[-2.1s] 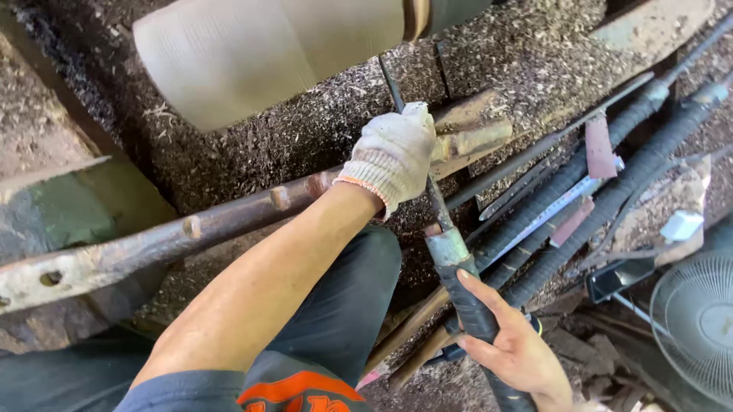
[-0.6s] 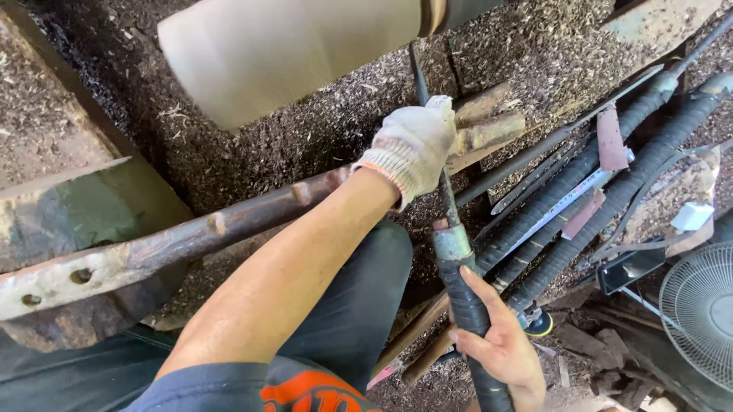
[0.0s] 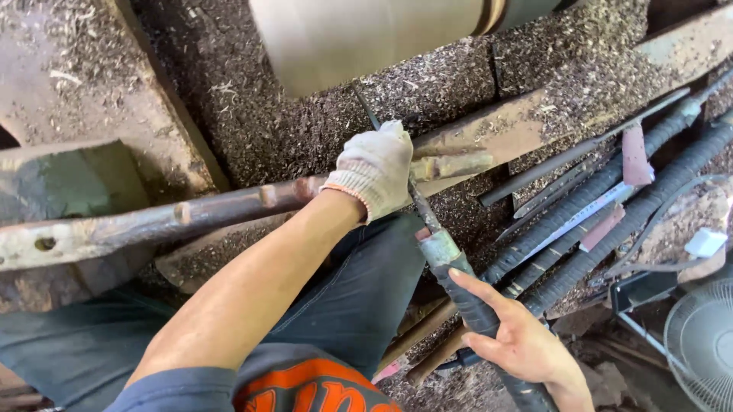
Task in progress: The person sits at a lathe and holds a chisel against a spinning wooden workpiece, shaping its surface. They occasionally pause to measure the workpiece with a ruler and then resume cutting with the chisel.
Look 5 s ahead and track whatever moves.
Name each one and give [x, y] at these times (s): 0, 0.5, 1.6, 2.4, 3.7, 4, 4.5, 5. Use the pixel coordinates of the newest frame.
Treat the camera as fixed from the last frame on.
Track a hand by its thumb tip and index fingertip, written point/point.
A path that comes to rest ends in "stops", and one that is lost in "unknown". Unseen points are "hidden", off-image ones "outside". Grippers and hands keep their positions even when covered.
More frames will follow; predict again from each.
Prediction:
long chisel with black wrapped handle: [440, 248] [433, 252] [413, 258] [450, 230] [403, 251] [423, 245] [449, 228] [439, 232]
left hand: [396, 180]/[390, 148] [396, 178]/[391, 146] [389, 185]/[392, 151] [408, 175]/[396, 156] [382, 187]/[388, 144] [399, 180]/[391, 138] [410, 163]/[397, 135] [407, 176]/[393, 137]
right hand: [469, 340]/[454, 270] [455, 343]/[446, 279] [418, 352]/[418, 287] [480, 315]/[466, 254] [396, 346]/[408, 281] [433, 338]/[433, 275] [475, 313]/[465, 252] [460, 321]/[454, 259]

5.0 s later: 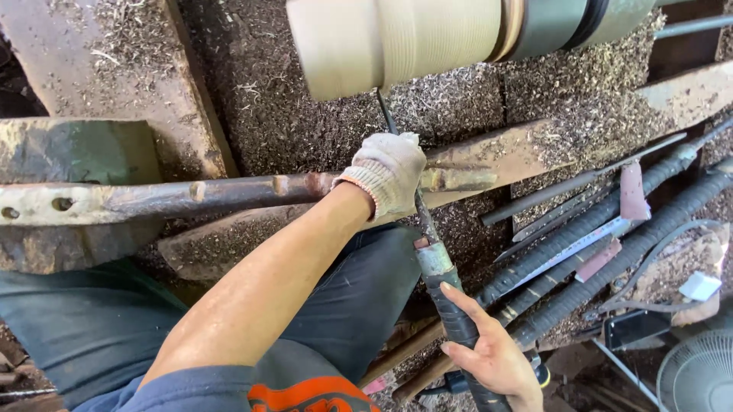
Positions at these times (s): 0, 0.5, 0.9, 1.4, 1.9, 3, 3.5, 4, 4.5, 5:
long chisel with black wrapped handle: [433, 260] [410, 267] [399, 272] [431, 263] [446, 254] [395, 267] [419, 262] [450, 256] [430, 260] [409, 305]
left hand: [409, 203]/[399, 166] [396, 201]/[400, 162] [393, 196]/[403, 171] [409, 197]/[407, 162] [413, 189]/[408, 166] [398, 187]/[420, 165] [412, 180]/[417, 148] [423, 186]/[419, 158] [419, 186]/[426, 150] [403, 60]/outside
right hand: [445, 349]/[445, 288] [405, 363]/[417, 299] [382, 366]/[402, 305] [434, 356]/[438, 295] [462, 342]/[458, 284] [371, 358]/[397, 300] [406, 358]/[422, 296] [459, 353]/[461, 290] [418, 352]/[435, 294] [385, 399]/[413, 342]

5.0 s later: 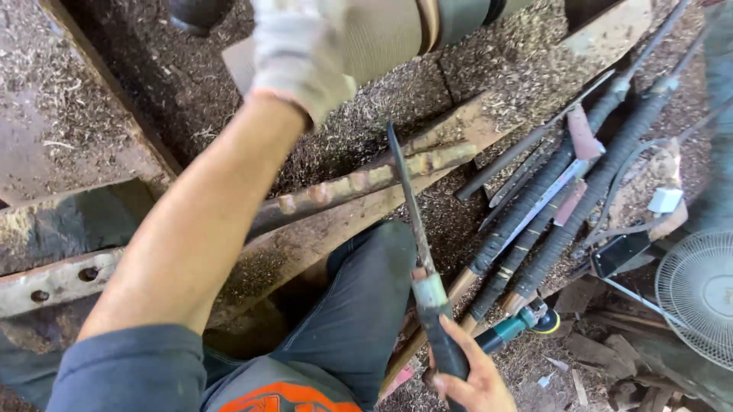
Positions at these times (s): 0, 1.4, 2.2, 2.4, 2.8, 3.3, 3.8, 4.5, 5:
long chisel with black wrapped handle: [428, 291] [409, 282] [426, 257] [428, 253] [425, 255] [411, 260] [409, 261] [438, 242] [436, 245]
notched wooden tool rest bar with holes: [259, 219] [227, 243] [229, 238] stops
left hand: [346, 74]/outside [347, 191]/[370, 149] [366, 171]/[363, 160] [361, 171]/[357, 162] [367, 174]/[357, 157] [372, 181]/[364, 156] [367, 180]/[363, 158] [376, 182]/[367, 168] [377, 183]/[364, 158]
right hand: [436, 383]/[443, 323] [451, 374]/[439, 292] [476, 347]/[455, 262] [476, 340]/[455, 260] [467, 345]/[448, 273] [442, 353]/[433, 288] [437, 354]/[430, 289] [491, 324]/[463, 266] [485, 331]/[462, 268]

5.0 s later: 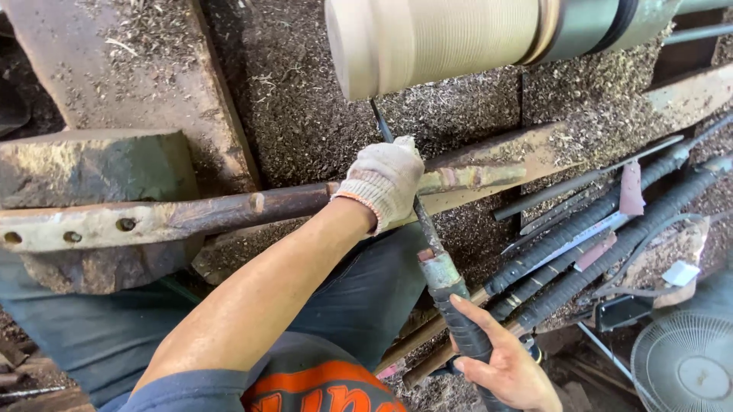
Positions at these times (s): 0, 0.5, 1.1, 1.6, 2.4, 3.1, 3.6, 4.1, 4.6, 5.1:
long chisel with black wrapped handle: [440, 271] [413, 280] [409, 282] [441, 271] [427, 276] [401, 282] [434, 275] [450, 268] [425, 278] [401, 285]
left hand: [402, 192]/[398, 162] [395, 193]/[397, 162] [390, 191]/[396, 166] [404, 186]/[403, 171] [403, 196]/[403, 173] [392, 205]/[396, 165] [405, 197]/[403, 172] [414, 195]/[410, 174] [405, 202]/[409, 172] [399, 205]/[407, 166]
right hand: [458, 369]/[455, 301] [412, 380]/[423, 313] [405, 380]/[417, 316] [460, 364]/[455, 301] [432, 375]/[437, 308] [392, 379]/[408, 315] [444, 375]/[445, 310] [466, 363]/[463, 299] [423, 378]/[433, 313] [383, 383]/[404, 320]

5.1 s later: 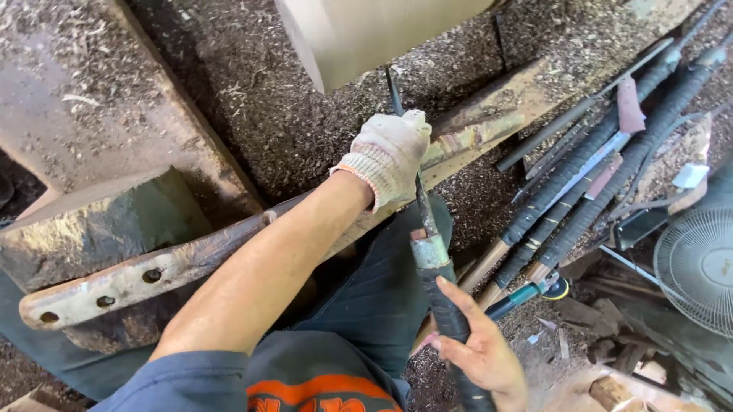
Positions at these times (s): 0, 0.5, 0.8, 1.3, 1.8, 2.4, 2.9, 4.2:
long chisel with black wrapped handle: [429, 253] [460, 243] [471, 238] [453, 244] [437, 248] [463, 233] [469, 228] [421, 251]
left hand: [410, 177]/[410, 136] [419, 175]/[409, 146] [426, 174]/[415, 147] [418, 173]/[415, 151] [411, 174]/[408, 134] [423, 176]/[407, 146] [419, 166]/[408, 147] [402, 182]/[406, 151]
right hand: [434, 347]/[440, 285] [485, 335]/[476, 275] [504, 328]/[491, 267] [470, 337]/[469, 275] [447, 341]/[447, 279] [495, 317]/[480, 261] [508, 311]/[488, 255] [418, 347]/[427, 284]

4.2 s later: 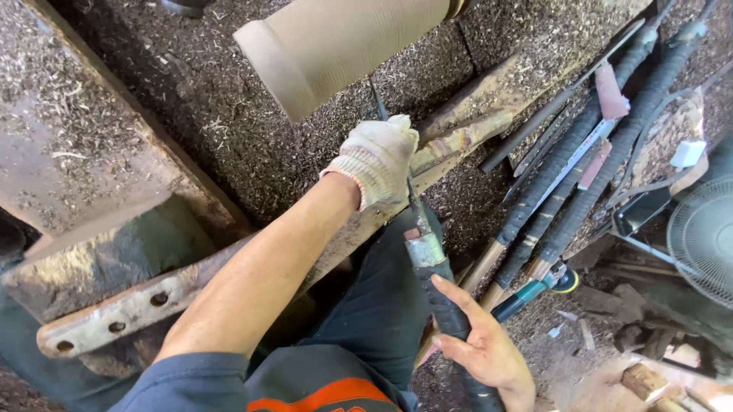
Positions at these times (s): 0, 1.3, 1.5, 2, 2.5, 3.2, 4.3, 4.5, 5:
long chisel with black wrapped handle: [425, 251] [445, 240] [435, 245] [438, 242] [469, 230] [445, 241] [413, 237] [401, 237] [391, 216]
notched wooden tool rest bar with holes: [243, 248] [243, 248] [243, 248] [243, 248] [243, 248] [243, 248] [251, 169] [224, 188] [231, 207]
left hand: [396, 187]/[395, 157] [405, 176]/[398, 154] [402, 182]/[398, 154] [408, 173]/[408, 148] [411, 166]/[404, 151] [408, 173]/[431, 118] [305, 170]/[265, 155] [277, 164]/[289, 131] [354, 158]/[347, 144]
right hand: [437, 346]/[437, 283] [470, 331]/[461, 272] [452, 337]/[449, 277] [451, 332]/[451, 272] [512, 318]/[492, 259] [460, 331]/[461, 271] [446, 341]/[448, 256] [434, 339]/[431, 250] [423, 319]/[416, 235]

